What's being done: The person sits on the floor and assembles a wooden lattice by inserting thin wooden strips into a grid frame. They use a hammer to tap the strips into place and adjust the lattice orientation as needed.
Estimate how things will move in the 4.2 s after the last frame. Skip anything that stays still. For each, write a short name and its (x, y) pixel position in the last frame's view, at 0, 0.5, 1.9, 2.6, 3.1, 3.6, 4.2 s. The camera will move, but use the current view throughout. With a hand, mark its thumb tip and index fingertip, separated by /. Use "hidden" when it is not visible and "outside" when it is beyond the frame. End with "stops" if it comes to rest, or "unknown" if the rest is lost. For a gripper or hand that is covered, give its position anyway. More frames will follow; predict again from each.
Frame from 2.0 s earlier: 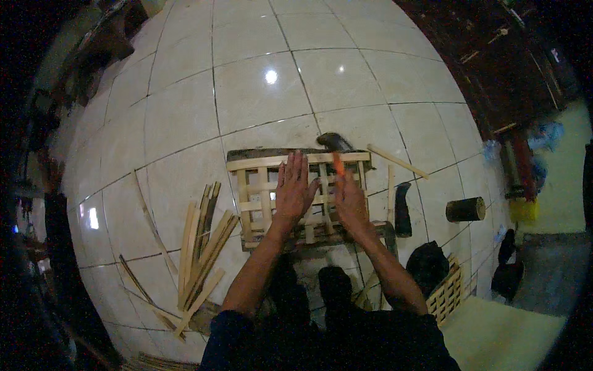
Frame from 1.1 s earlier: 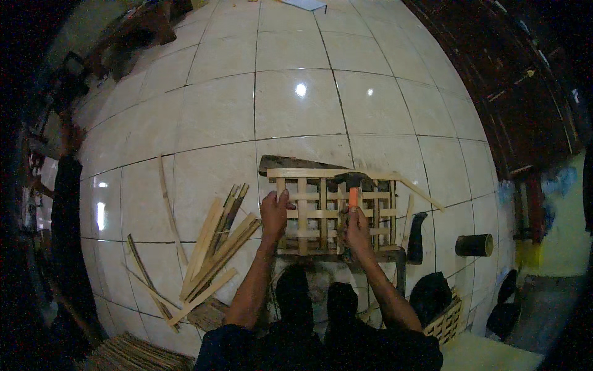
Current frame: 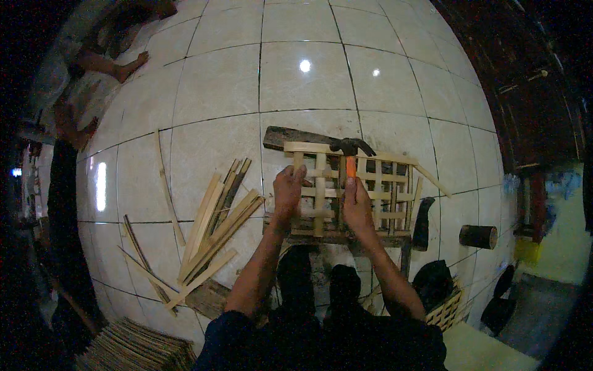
woven bamboo lattice panel: (351, 191) (357, 191) (356, 189) (362, 184) (489, 202) (353, 188) (328, 190)
orange-handled claw hammer: (351, 167) (321, 161) (377, 221) (383, 296) stops
dark weathered wooden plank: (326, 142) (326, 142) (326, 142) (326, 142) (347, 155) (335, 154) (335, 154)
left hand: (306, 166)/(304, 173) (309, 169)/(303, 177) (306, 162)/(308, 169) (286, 155)/(290, 162) (312, 158)/(306, 132) (278, 164)/(271, 142) (263, 198)/(261, 194)
right hand: (347, 179)/(344, 185) (322, 172)/(320, 181) (370, 229)/(372, 228) (396, 263)/(406, 246) (501, 256)/(497, 233) (379, 230)/(372, 216) (348, 232)/(344, 216)

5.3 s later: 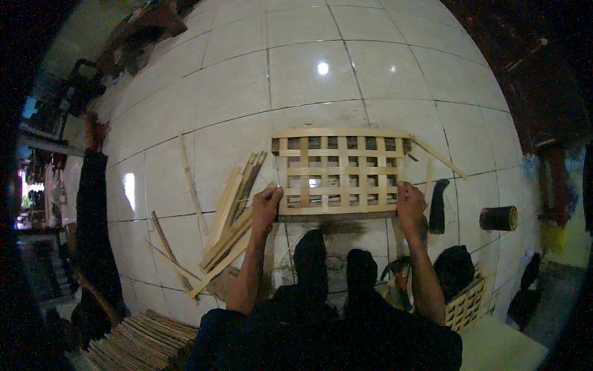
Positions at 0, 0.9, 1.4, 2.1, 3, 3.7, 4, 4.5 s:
pale flat bamboo strip: hidden (227, 209) (231, 207) (310, 216) (343, 214) stops
left hand: (280, 189)/(281, 194) (238, 228)/(228, 220) (225, 221)/(220, 213) (306, 227)/(311, 213) (287, 181)/(287, 181) stops
right hand: (402, 189)/(405, 187) (423, 202)/(423, 196) (429, 199)/(429, 197) (379, 204)/(376, 198) (410, 214)/(409, 211) (414, 196)/(415, 194) stops

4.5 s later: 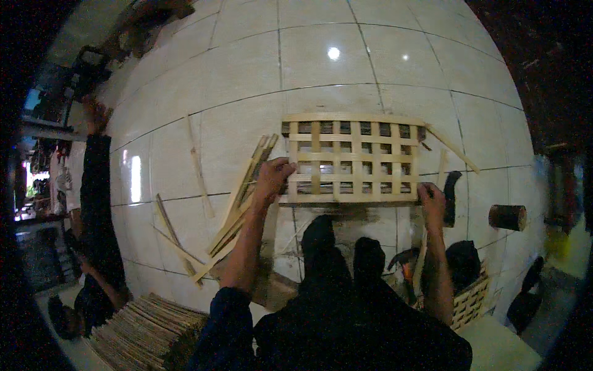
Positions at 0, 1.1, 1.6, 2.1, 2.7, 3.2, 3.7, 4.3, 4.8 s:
left hand: (293, 167)/(292, 165) (295, 168)/(296, 168) (273, 176)/(265, 171) (213, 197)/(205, 194) (242, 199)/(233, 195) (246, 200)/(237, 193) (242, 198)/(238, 190) (248, 205)/(243, 196) (246, 198)/(241, 194)
right hand: (419, 187)/(420, 186) (421, 185)/(419, 187) (433, 184)/(429, 185) (439, 190)/(436, 191) (435, 191)/(431, 194) (433, 192)/(430, 192) (436, 194)/(433, 192) stops

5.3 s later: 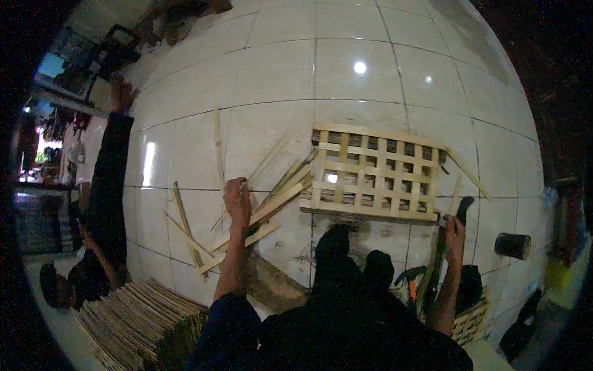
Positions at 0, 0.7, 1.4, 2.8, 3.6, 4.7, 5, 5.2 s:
brown bamboo strip: (266, 214) (266, 214) (266, 214) (385, 213) stops
wide pale bamboo strip: (278, 200) (265, 201) (255, 203) (261, 208) stops
left hand: (244, 186)/(243, 180) (269, 210)/(263, 200) (255, 208)/(250, 202) (375, 220)/(385, 208) (377, 220)/(384, 204) (410, 214)/(409, 209) (406, 216)/(412, 209) (413, 221)/(419, 211)
right hand: (450, 217)/(445, 218) (452, 217)/(448, 216) (449, 218)/(446, 217) (434, 220)/(433, 217) (435, 217)/(434, 216) (456, 289)/(459, 290) (453, 286)/(457, 283) (457, 294)/(462, 291)

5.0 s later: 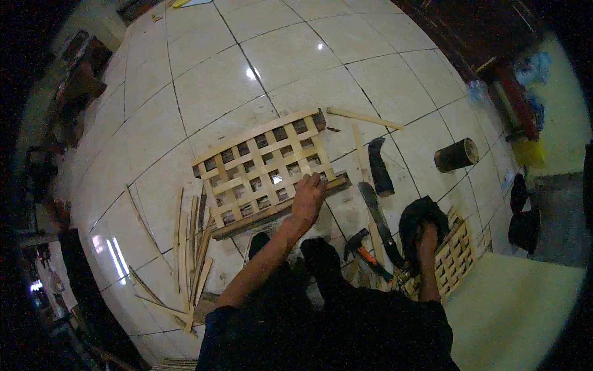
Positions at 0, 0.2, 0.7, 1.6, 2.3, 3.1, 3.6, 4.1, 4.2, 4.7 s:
orange-handled claw hammer: (367, 256) (367, 256) (367, 256) (367, 256) (367, 256) (365, 253) (359, 204) (350, 199) stops
left hand: (319, 193)/(321, 183) (327, 194)/(328, 182) stops
right hand: (420, 225)/(423, 219) (430, 228)/(435, 223) (430, 222)/(434, 217) (345, 182)/(345, 178) (340, 187)/(340, 181) (365, 254)/(371, 248) (353, 215)/(356, 200) (349, 207)/(351, 202) (350, 210)/(352, 205) (352, 206)/(356, 197)

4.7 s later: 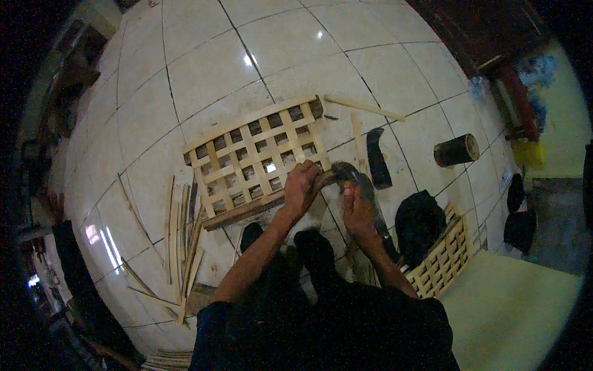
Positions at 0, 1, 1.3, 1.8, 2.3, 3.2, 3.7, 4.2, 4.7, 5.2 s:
orange-handled claw hammer: (348, 187) (346, 189) (363, 207) (350, 222) stops
left hand: (324, 181)/(318, 172) (325, 182)/(322, 173) (323, 180)/(322, 170) (235, 226)/(226, 203) (220, 225)/(219, 211) (212, 219)/(211, 217) (201, 217)/(201, 214) (208, 215)/(208, 215) (206, 224)/(205, 221) (277, 210)/(270, 200)
right hand: (348, 198)/(353, 189) (339, 202)/(343, 196) (356, 213)/(358, 207) (354, 223)/(359, 214) (272, 202)/(271, 191) (272, 202)/(271, 193) (353, 218)/(356, 211) (417, 220)/(421, 218) (430, 216)/(432, 216) (376, 202)/(371, 207)

